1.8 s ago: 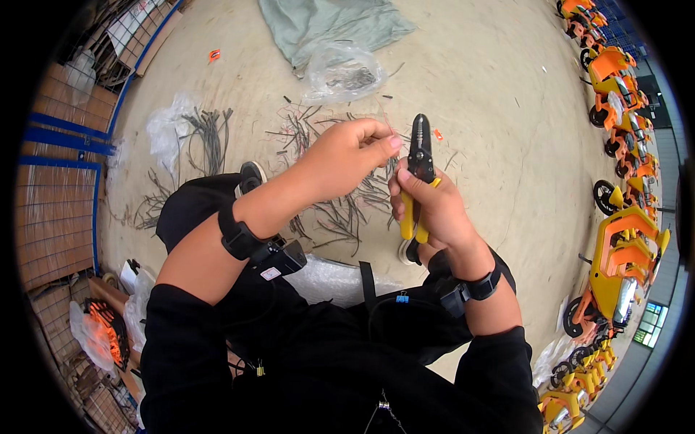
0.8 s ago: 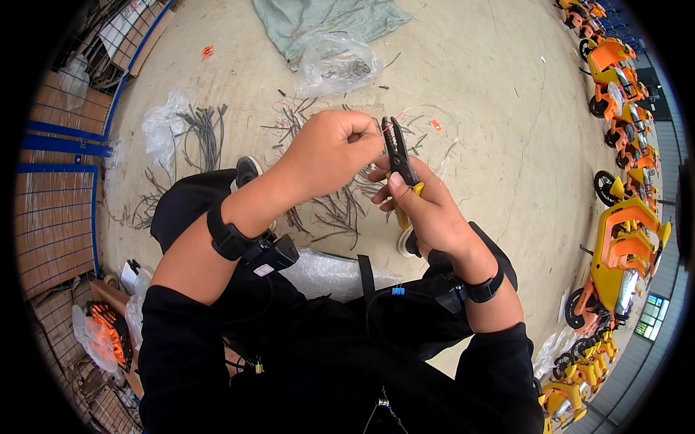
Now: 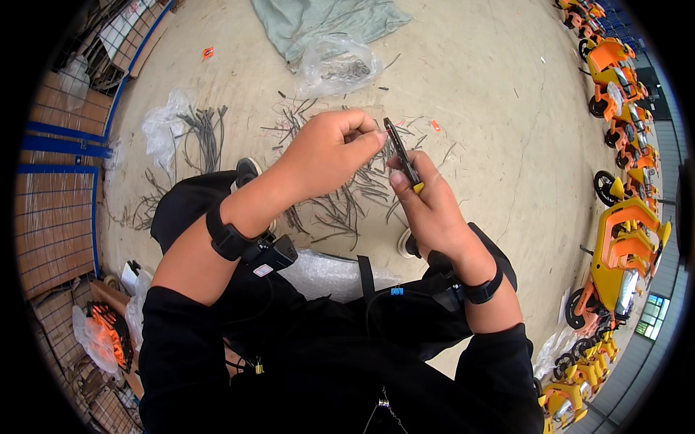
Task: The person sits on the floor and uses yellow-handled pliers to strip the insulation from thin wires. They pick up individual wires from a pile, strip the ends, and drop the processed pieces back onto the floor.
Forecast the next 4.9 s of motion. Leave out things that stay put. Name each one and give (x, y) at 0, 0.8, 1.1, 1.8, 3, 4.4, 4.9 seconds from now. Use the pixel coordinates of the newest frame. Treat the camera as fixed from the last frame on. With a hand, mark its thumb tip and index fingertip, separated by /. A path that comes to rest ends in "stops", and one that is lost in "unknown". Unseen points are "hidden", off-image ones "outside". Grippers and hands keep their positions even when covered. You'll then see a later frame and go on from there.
yellow-handled wire stripper pliers: (407, 168) (418, 162) (512, 133) (412, 172) (413, 166) (419, 171) (431, 161)
thin red wire: (387, 132) (394, 125) (366, 125) (394, 129) (390, 130) (397, 130) (405, 120)
left hand: (376, 139)/(367, 152) (387, 124)/(387, 141) (357, 117)/(358, 133) (380, 132)/(379, 129) (386, 137)/(382, 142) (392, 134)/(389, 140) (391, 125)/(395, 136)
right hand: (393, 176)/(394, 166) (404, 175)/(399, 167) (499, 126)/(490, 125) (403, 178)/(389, 164) (402, 175)/(409, 164) (402, 185)/(402, 178) (412, 172)/(408, 166)

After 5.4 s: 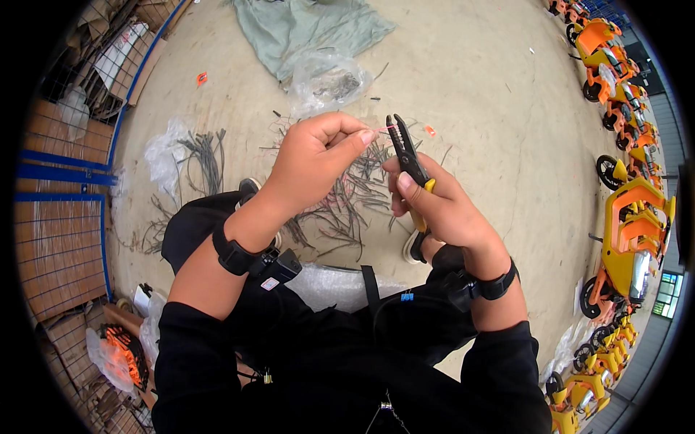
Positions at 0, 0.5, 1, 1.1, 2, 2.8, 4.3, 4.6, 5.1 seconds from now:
yellow-handled wire stripper pliers: (413, 171) (403, 175) (409, 172) (403, 176) (401, 179) (405, 189) (419, 135) (415, 135) (411, 148)
thin red wire: (382, 129) (383, 136) (380, 136) (380, 139) (376, 141) (378, 148) (364, 130) (352, 138) (341, 182)
left hand: (366, 137)/(369, 142) (371, 145)/(365, 150) (368, 146)/(362, 152) (368, 147)/(363, 153) (366, 148)/(361, 157) (361, 151)/(369, 155) (349, 140)/(350, 150) (337, 142)/(338, 155) (329, 179)/(334, 183)
right hand: (397, 179)/(387, 174) (389, 183)/(381, 173) (393, 180)/(387, 174) (391, 183)/(382, 175) (387, 188)/(384, 176) (386, 208)/(379, 200) (405, 146)/(405, 152) (403, 146)/(404, 150) (397, 162)/(398, 156)

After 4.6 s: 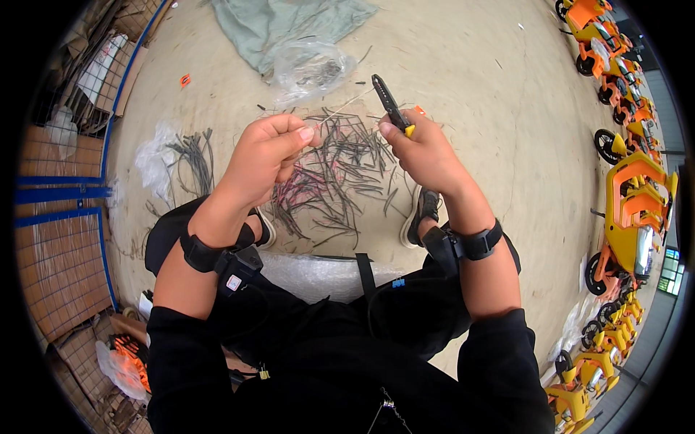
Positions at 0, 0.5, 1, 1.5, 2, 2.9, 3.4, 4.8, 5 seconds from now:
yellow-handled wire stripper pliers: (396, 115) (391, 128) (360, 152) (359, 165) (356, 169) (357, 166) (368, 146) (367, 166) (366, 163)
thin red wire: (328, 124) (319, 170) (324, 130) (333, 135) (326, 135) (325, 136) (328, 127) (335, 134) (333, 134)
left hand: (309, 129)/(313, 142) (305, 168)/(312, 172) (315, 137)/(323, 140) (320, 147)/(321, 150) (317, 144)/(313, 155) (319, 145)/(314, 153) (319, 136)/(320, 142) (326, 143)/(328, 148) (326, 141)/(329, 144)
right hand: (383, 127)/(386, 132) (377, 145)/(378, 138) (353, 167)/(352, 136) (347, 172)/(335, 166) (344, 178)/(333, 170) (343, 181)/(345, 174) (355, 161)/(356, 155) (354, 176)/(348, 171) (352, 179)/(351, 172)

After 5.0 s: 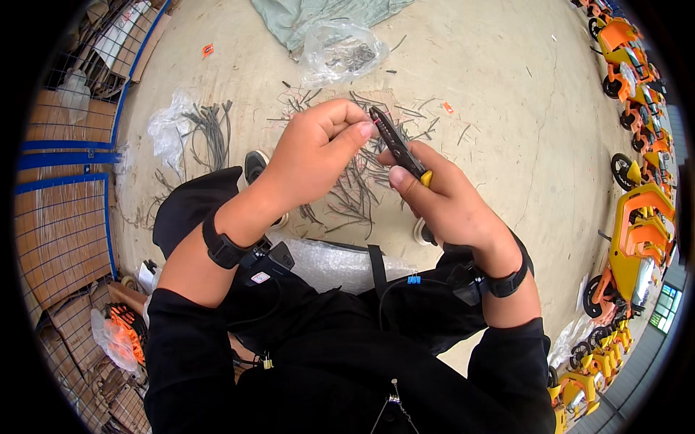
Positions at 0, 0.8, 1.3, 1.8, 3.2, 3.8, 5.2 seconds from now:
yellow-handled wire stripper pliers: (406, 158) (415, 137) (421, 126) (433, 123) (387, 162) (397, 176) (457, 127)
thin red wire: (376, 123) (377, 117) (376, 119) (375, 128) (351, 66) (278, 43) (410, 143)
left hand: (369, 129)/(370, 133) (363, 122)/(368, 133) (360, 128)/(364, 138) (357, 134)/(362, 144) (338, 64)/(358, 73) (272, 45)/(288, 50) (395, 159)/(394, 160)
right hand: (392, 174)/(388, 165) (403, 152)/(405, 149) (410, 138)/(413, 136) (425, 135)/(428, 134) (365, 170)/(359, 159) (377, 179)/(373, 179) (442, 110)/(437, 110)

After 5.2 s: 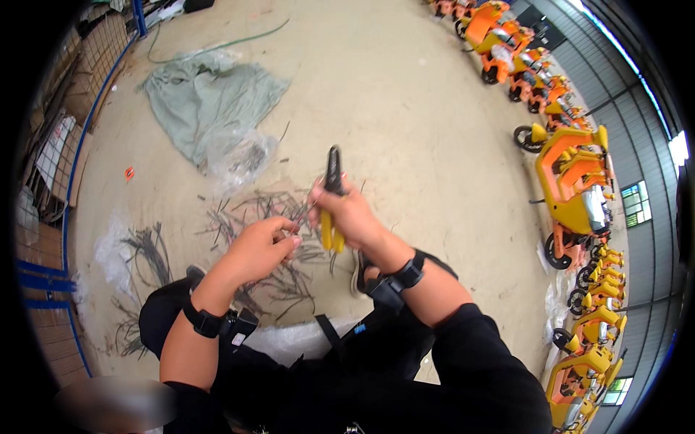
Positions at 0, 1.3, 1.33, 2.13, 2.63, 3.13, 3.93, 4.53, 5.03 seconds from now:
yellow-handled wire stripper pliers: (333, 195) (382, 164) (384, 163) (275, 224) stops
thin red wire: (303, 222) (306, 178) (308, 178) (242, 190) (253, 203) stops
left hand: (296, 239)/(297, 239) (262, 202)/(263, 208) (260, 203)/(261, 209) (231, 194)/(243, 190) (246, 204)/(253, 189) (251, 199)/(252, 183) stops
right hand: (317, 188)/(315, 189) (375, 148)/(371, 143) (375, 149)/(371, 144) (265, 220)/(255, 228) (262, 224)/(252, 226) (266, 225)/(259, 227) (265, 226)/(259, 226) (266, 229)/(260, 231) (265, 226)/(263, 230)

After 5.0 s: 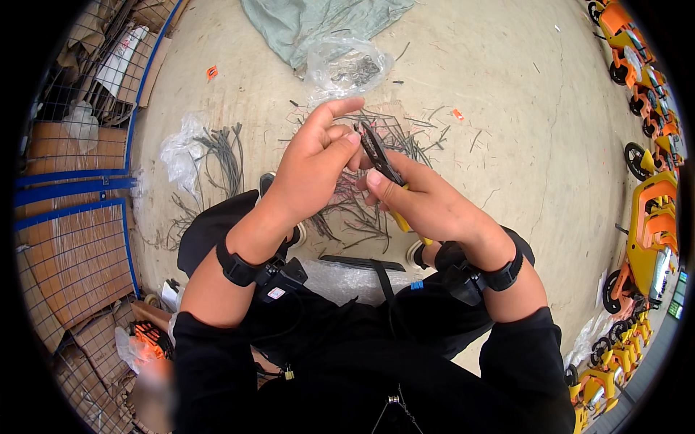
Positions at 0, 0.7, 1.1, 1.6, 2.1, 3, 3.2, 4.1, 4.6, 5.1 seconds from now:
yellow-handled wire stripper pliers: (388, 174) (397, 158) (394, 162) (391, 161) (402, 168) (500, 105) (508, 109) (405, 182) (406, 181) (396, 172)
thin red wire: (359, 131) (367, 127) (369, 131) (366, 134) (370, 138) (341, 132) (331, 140) (366, 138) (377, 145) (376, 147)
left hand: (356, 134)/(361, 104) (361, 134)/(360, 134) (362, 138)/(363, 142) (363, 139)/(363, 143) (359, 142)/(364, 149) (319, 137)/(322, 148) (309, 137)/(313, 151) (358, 141)/(375, 114) (370, 151)/(380, 122) (370, 151)/(378, 121)
right hand: (370, 173)/(363, 171) (378, 163)/(381, 161) (378, 168)/(379, 165) (377, 170)/(383, 162) (383, 183)/(372, 180) (482, 100)/(473, 103) (490, 101)/(483, 105) (390, 175)/(375, 176) (391, 180)/(387, 182) (387, 186)/(388, 182)

